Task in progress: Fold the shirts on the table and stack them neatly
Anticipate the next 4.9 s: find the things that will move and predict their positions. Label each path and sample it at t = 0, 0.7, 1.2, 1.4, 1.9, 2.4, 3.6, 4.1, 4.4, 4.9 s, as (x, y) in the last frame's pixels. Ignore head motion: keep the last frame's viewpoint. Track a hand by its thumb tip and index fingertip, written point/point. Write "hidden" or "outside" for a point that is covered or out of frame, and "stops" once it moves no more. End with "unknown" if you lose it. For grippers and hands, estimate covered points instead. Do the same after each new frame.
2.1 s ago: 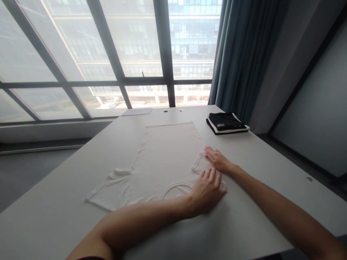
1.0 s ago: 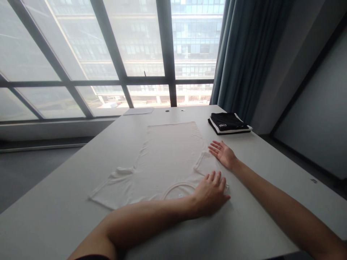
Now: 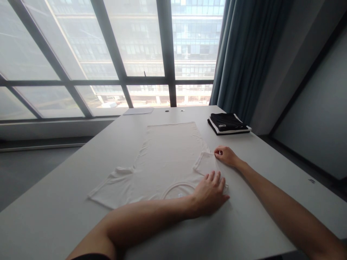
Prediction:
white T-shirt: (169, 158) (169, 159) (170, 159) (169, 160) (169, 158) (173, 157) (174, 155) (167, 166) stops
left hand: (230, 197)/(225, 179) (230, 197)/(225, 179) (231, 197)/(224, 179) (231, 197)/(224, 179) (233, 195)/(225, 179) (216, 174)/(211, 160) (188, 173)/(194, 162) (183, 218)/(193, 196) (183, 222)/(194, 197) (171, 184)/(175, 172)
right hand: (216, 154)/(215, 156) (218, 142)/(210, 144) (203, 153)/(204, 153) (205, 153)/(204, 152) (206, 147)/(203, 144) (209, 144)/(206, 144) (207, 147)/(203, 145) (202, 154)/(198, 149) stops

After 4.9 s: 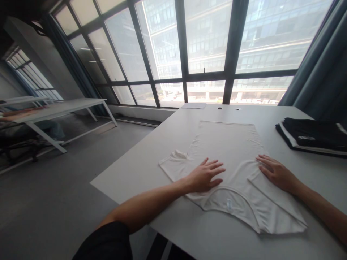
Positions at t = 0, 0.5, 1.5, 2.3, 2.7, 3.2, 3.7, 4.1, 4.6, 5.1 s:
left hand: (221, 180)/(226, 170) (209, 166)/(207, 155) (164, 165)/(159, 166) (192, 150)/(194, 148) (187, 154)/(190, 150) (190, 154)/(191, 152) (186, 155)/(189, 154) (193, 177)/(196, 163) (193, 177)/(196, 164) (183, 152)/(187, 145)
right hand: (259, 166)/(255, 158) (259, 166)/(254, 159) (224, 154)/(220, 150) (194, 146)/(193, 149) (197, 157)/(197, 147) (200, 162)/(198, 148) (195, 157)/(189, 153) (193, 157)/(187, 151) (187, 148)/(189, 141) (231, 138)/(229, 134)

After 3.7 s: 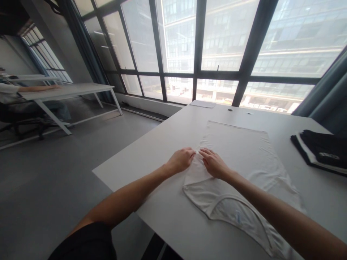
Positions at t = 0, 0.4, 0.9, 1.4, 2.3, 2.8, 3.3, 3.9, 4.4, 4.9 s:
left hand: (194, 155)/(197, 155) (200, 180)/(203, 165) (200, 180)/(203, 166) (191, 152)/(195, 145) (209, 165)/(207, 152) (209, 165)/(207, 153) (214, 170)/(213, 158) (210, 164)/(212, 155) (212, 170)/(210, 155) (213, 171)/(210, 156)
right hand: (203, 159)/(197, 153) (200, 158)/(194, 150) (194, 148)/(196, 141) (247, 145)/(242, 140) (269, 179)/(273, 171) (269, 179)/(273, 171) (270, 179)/(274, 172) (270, 179)/(273, 172) (262, 184)/(263, 171) (261, 184)/(260, 172)

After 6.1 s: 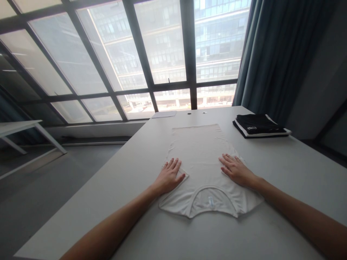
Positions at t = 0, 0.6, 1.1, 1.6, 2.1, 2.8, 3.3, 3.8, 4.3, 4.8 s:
left hand: (185, 174)/(181, 161) (184, 174)/(181, 161) (186, 177)/(185, 163) (187, 180)/(187, 166) (184, 213)/(193, 191) (183, 215)/(186, 214) (182, 210)/(186, 209) (180, 203)/(181, 203) (176, 194)/(183, 188) (175, 196)/(179, 197)

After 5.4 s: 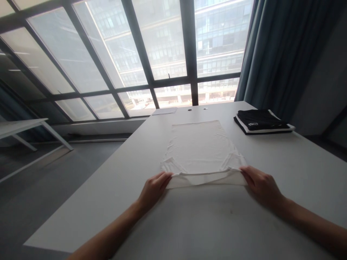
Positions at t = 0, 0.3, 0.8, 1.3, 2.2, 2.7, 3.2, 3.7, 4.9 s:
white T-shirt: (201, 155) (201, 153) (200, 148) (200, 146) (199, 145) (199, 145) (199, 144) (199, 145) (200, 152)
left hand: (170, 179)/(173, 179) (172, 164)/(173, 166) (177, 144)/(176, 145) (178, 141)/(177, 141) (178, 140)/(178, 141) (178, 140)/(178, 140) (185, 152)/(186, 145) (183, 157)/(184, 149) (182, 145)/(184, 142)
right hand: (243, 174)/(240, 173) (235, 158)/(232, 159) (219, 138)/(220, 139) (218, 136)/(219, 138) (217, 136)/(217, 137) (217, 135)/(217, 136) (218, 146)/(217, 141) (219, 151)/(217, 146) (213, 141)/(213, 141)

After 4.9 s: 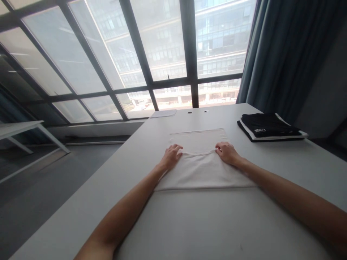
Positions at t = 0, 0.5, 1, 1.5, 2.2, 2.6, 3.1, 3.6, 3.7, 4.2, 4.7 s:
left hand: (182, 153)/(184, 149) (192, 163)/(191, 153) (185, 159)/(182, 152) (168, 157)/(166, 159) (187, 161)/(187, 152) unknown
right hand: (217, 149)/(216, 149) (211, 159)/(211, 149) (221, 153)/(221, 146) (232, 147)/(230, 149) (216, 158)/(213, 149) (218, 158)/(217, 149) (218, 154)/(219, 142) (212, 163)/(211, 153) (212, 163)/(210, 154) (219, 162)/(215, 153) (234, 175)/(226, 166)

